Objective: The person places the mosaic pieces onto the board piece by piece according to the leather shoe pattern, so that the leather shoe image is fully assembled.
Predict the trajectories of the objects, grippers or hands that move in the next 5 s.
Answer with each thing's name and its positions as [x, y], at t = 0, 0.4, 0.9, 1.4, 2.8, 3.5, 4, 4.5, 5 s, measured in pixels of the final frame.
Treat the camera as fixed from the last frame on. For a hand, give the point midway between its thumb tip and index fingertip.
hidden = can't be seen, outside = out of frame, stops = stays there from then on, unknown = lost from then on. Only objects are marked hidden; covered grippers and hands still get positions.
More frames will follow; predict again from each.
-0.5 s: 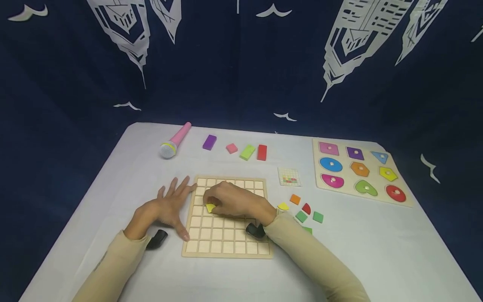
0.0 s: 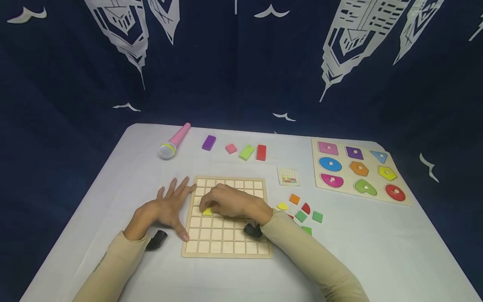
yellow quarter-circle tile: [283, 206] [283, 206] [283, 206] hidden [281, 197] [250, 198] [231, 210] stops
right hand: [212, 210] [213, 215] [223, 220] [258, 212] [284, 200] [254, 198] [235, 208] [234, 214] [236, 222]

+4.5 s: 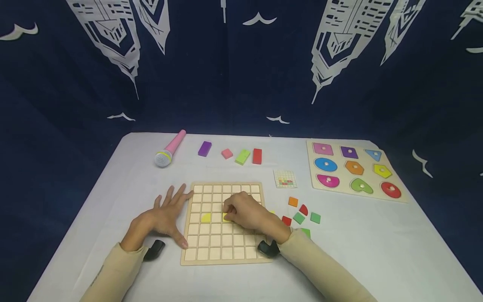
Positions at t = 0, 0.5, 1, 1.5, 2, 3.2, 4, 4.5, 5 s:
yellow square tile: [272, 213] [272, 213] [270, 214] [271, 216] [272, 212] [215, 227] stops
right hand: [231, 218] [233, 227] [270, 215] [276, 217] [279, 213] [219, 226] [225, 238] [264, 209] [293, 201]

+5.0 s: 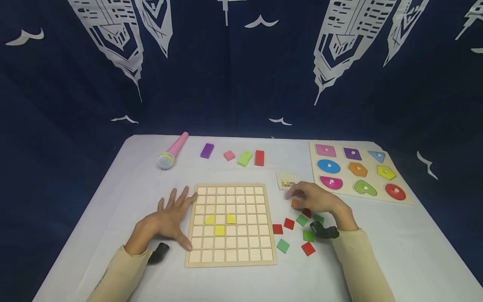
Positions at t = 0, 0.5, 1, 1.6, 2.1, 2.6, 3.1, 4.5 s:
orange square tile: [296, 203] [295, 202] [292, 201] [259, 208] [220, 225] [208, 234] stops
right hand: [296, 202] [297, 204] [295, 203] [264, 210] [224, 228] [213, 236] [214, 234] [281, 233]

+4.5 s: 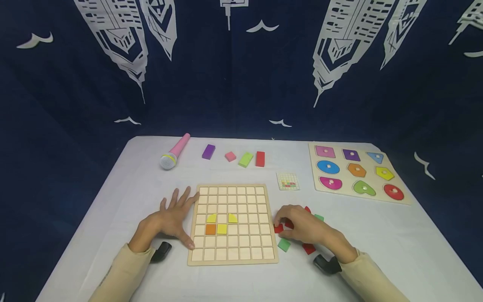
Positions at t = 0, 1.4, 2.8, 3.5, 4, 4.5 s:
mint green square tile: [284, 245] [223, 239] [210, 242] stops
red square tile: [278, 228] [278, 228] [278, 228] [278, 228] [277, 225] [264, 227]
right hand: [282, 232] [230, 243] [230, 243] [286, 230] [285, 228] [272, 230]

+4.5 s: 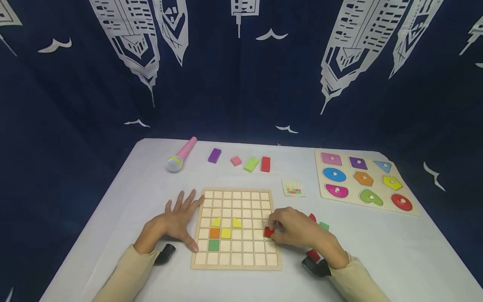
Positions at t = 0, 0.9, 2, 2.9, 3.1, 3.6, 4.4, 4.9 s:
red square tile: [269, 232] [225, 245] stops
red square tile: [296, 230] [296, 230] [296, 230] [296, 230] [296, 232] [283, 230] [239, 246] [236, 245]
right hand: [277, 235] [235, 247] [239, 248] [306, 240] [305, 239] [290, 235] [248, 247] [243, 248]

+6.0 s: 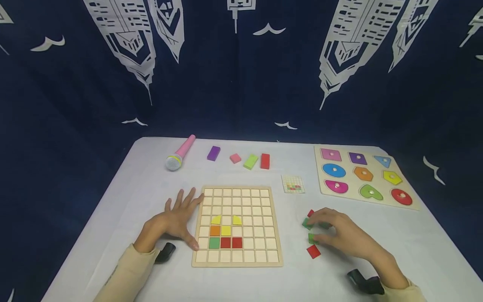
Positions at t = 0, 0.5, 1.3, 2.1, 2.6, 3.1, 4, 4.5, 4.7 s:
bright green square tile: [312, 238] [312, 238] [310, 228] [250, 243] stops
right hand: [315, 232] [319, 239] [315, 231] [255, 245] [255, 246] [275, 239] [324, 228] stops

